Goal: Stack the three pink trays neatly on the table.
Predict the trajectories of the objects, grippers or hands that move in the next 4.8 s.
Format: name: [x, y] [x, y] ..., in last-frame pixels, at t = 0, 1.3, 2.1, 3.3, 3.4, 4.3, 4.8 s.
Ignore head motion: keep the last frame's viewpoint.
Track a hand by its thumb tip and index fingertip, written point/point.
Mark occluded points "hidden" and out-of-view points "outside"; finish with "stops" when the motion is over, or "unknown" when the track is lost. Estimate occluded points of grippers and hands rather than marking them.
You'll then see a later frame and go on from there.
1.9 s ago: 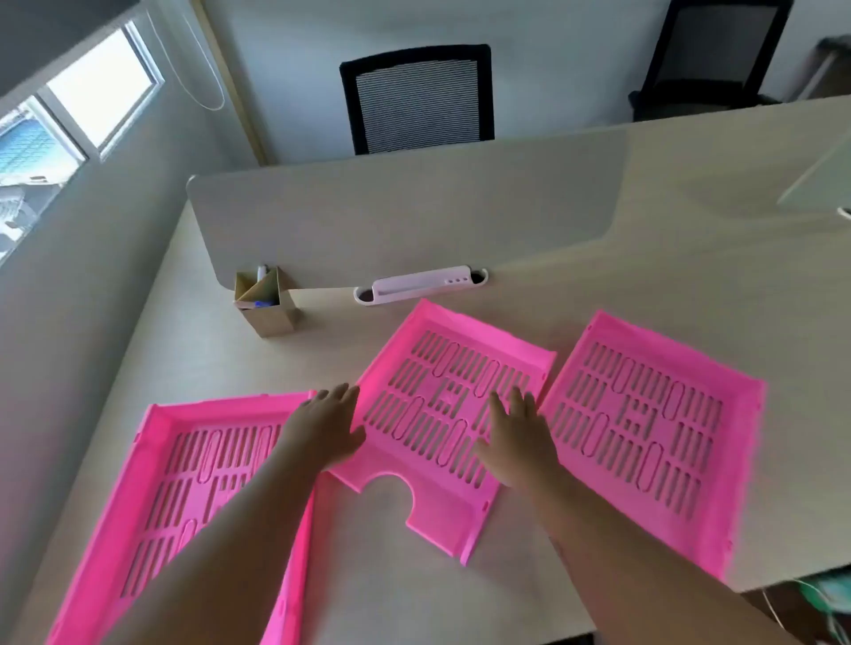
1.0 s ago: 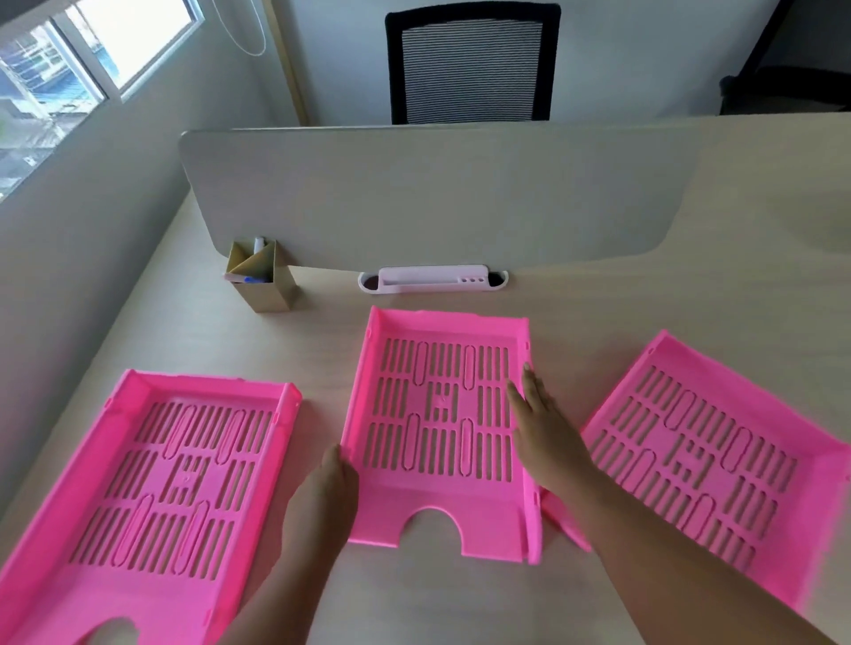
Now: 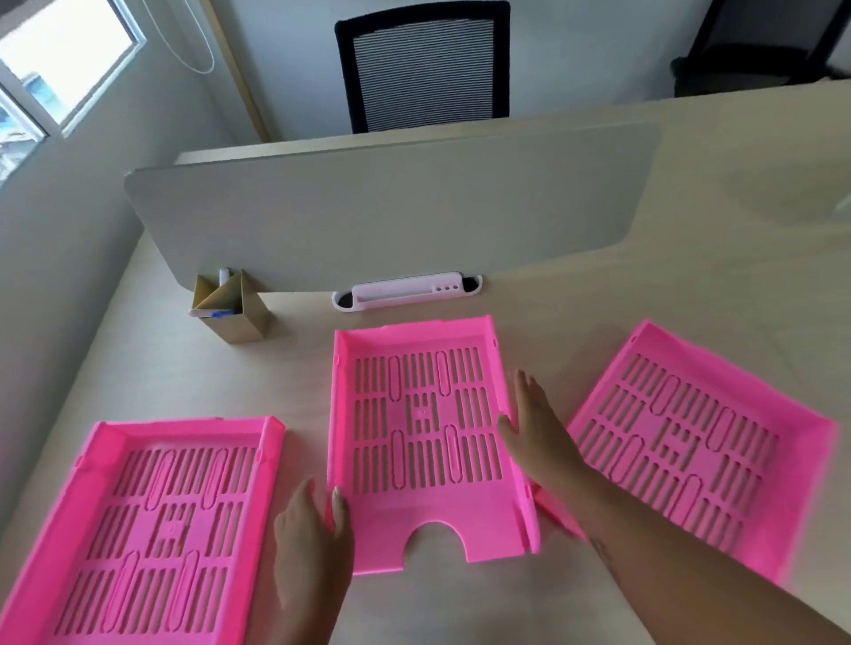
pink plastic tray: [424, 423] [447, 436] stops
pink plastic tray: [672, 448] [629, 384] [428, 413] [446, 405] [449, 408] [454, 413] [454, 413]
pink plastic tray: [168, 541] [168, 541] [168, 541] [168, 541] [168, 541] [174, 537] [181, 520]
left hand: [342, 494]/[318, 486] [545, 426]/[545, 429] [326, 500]/[336, 490] [355, 507]/[366, 504] [362, 507]/[370, 502] outside outside
right hand: [504, 412]/[522, 364] [783, 447]/[765, 406] [532, 438]/[540, 388] [541, 437]/[547, 377] [534, 439]/[543, 383] [220, 556]/[249, 487] [234, 550]/[253, 497]

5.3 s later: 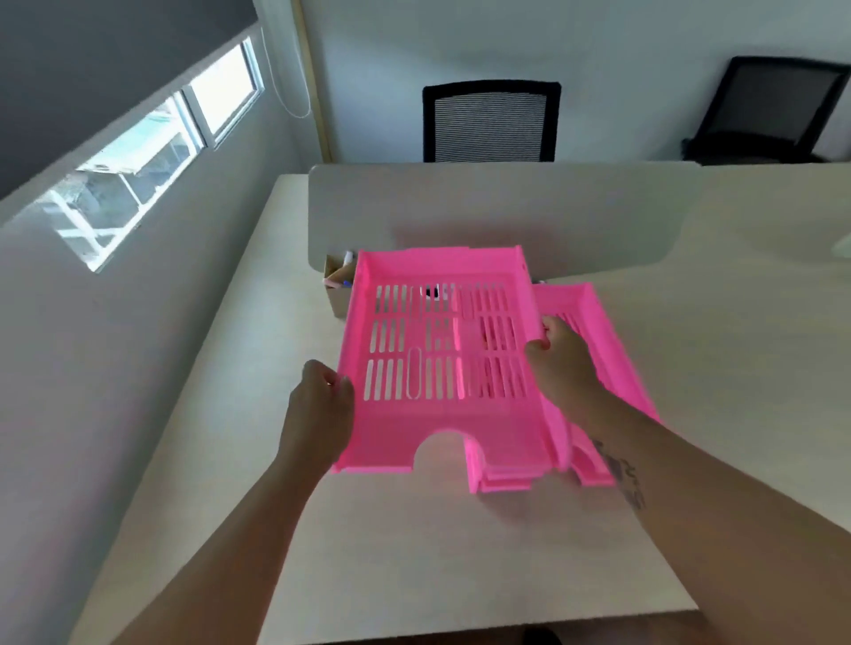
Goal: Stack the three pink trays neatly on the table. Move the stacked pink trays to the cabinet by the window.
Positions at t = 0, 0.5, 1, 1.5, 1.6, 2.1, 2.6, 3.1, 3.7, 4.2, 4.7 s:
pink plastic tray: [539, 406] [539, 406] [539, 406] [539, 383] [540, 383] [535, 384] [531, 366] [352, 589] hidden hidden hidden
pink plastic tray: [565, 368] [565, 368] [565, 368] [545, 363] [545, 364] [538, 364] [530, 344] [321, 562] hidden hidden hidden
pink plastic tray: [437, 344] [553, 347] [547, 346] [549, 343] [550, 344] [542, 344] [536, 323] [318, 578] hidden hidden hidden
left hand: [337, 376]/[336, 386] [485, 373]/[485, 386] [480, 375]/[479, 385] [506, 408]/[473, 401] [512, 422]/[483, 409] [502, 431]/[494, 423] [499, 427]/[491, 420] outside unknown
right hand: [536, 342]/[531, 325] [650, 344]/[633, 333] [638, 341]/[626, 320] [643, 370]/[629, 347] [653, 384]/[637, 358] [638, 422]/[624, 421] [650, 393]/[620, 386] [540, 542]/[505, 542] unknown

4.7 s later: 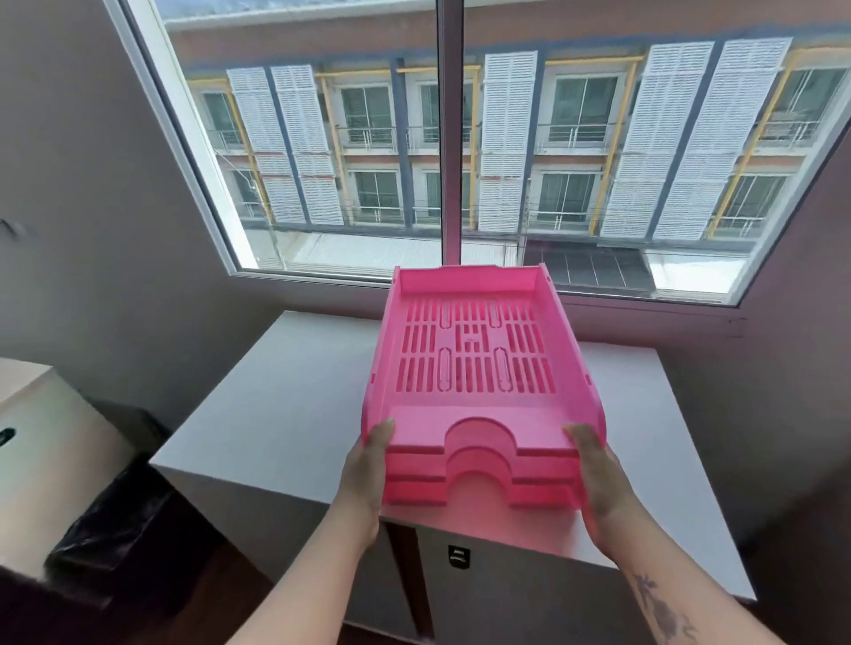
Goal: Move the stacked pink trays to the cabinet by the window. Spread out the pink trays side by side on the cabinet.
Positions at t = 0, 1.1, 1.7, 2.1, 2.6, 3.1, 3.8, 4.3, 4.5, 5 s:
pink plastic tray: [473, 392] [449, 400] stops
pink plastic tray: [472, 372] [490, 376] [490, 376] [490, 376] [490, 376] [466, 377] [491, 353] [641, 400] [633, 418] [598, 430]
pink plastic tray: [471, 350] [321, 317] [286, 375] stops
left hand: [397, 415]/[410, 417] [180, 362]/[205, 360] [171, 410]/[186, 396] [181, 393]/[175, 377] [329, 344]/[320, 319] [377, 401]/[382, 388] [390, 367]/[399, 372] [545, 402]/[544, 401] [560, 422]/[548, 406] [556, 473]/[507, 431]
right hand: [560, 424]/[548, 418] [396, 352]/[399, 320] [321, 408]/[331, 387] [313, 393]/[343, 365] [467, 334]/[482, 319] [557, 422]/[545, 397] [580, 408]/[560, 395] [798, 480]/[764, 459] [799, 495]/[762, 472] [711, 483]/[732, 445]

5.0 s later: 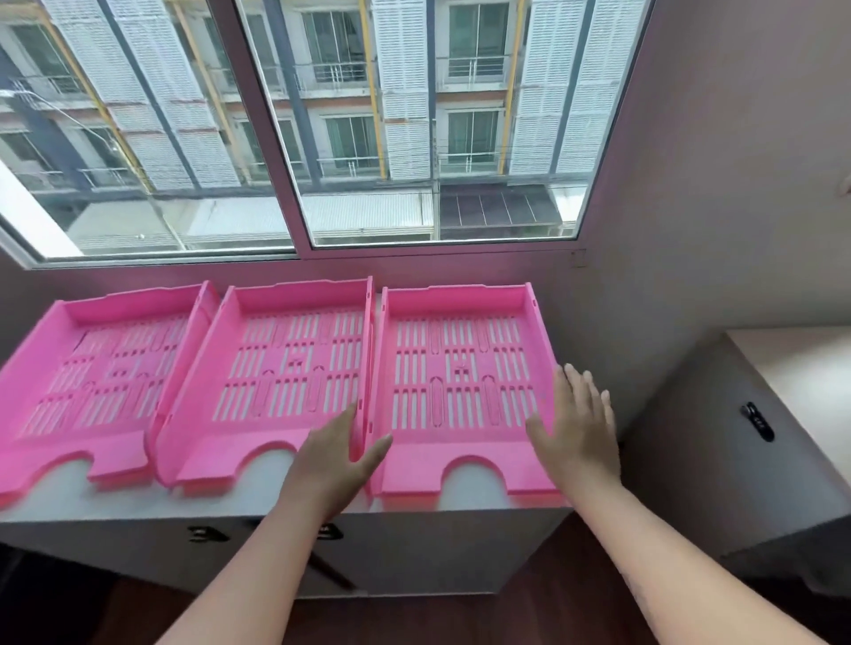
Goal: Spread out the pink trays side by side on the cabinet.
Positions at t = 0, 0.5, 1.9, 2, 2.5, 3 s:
pink plastic tray: [294, 372] [293, 363] [273, 349] [271, 350] [257, 347] [263, 349]
pink plastic tray: [461, 376] [454, 366] [451, 341] [449, 343] [442, 340] [440, 342]
pink plastic tray: [113, 378] [113, 378] [111, 370] [112, 370] [127, 357] [135, 354]
left hand: [394, 434]/[355, 398] [381, 452]/[353, 405] [184, 422]/[142, 384] [181, 425]/[152, 386] [163, 427]/[157, 402] [170, 417]/[159, 376]
right hand: [538, 412]/[557, 373] [434, 477]/[447, 409] [337, 415]/[371, 362] [343, 414]/[367, 364] [339, 408]/[361, 368] [332, 405]/[357, 363]

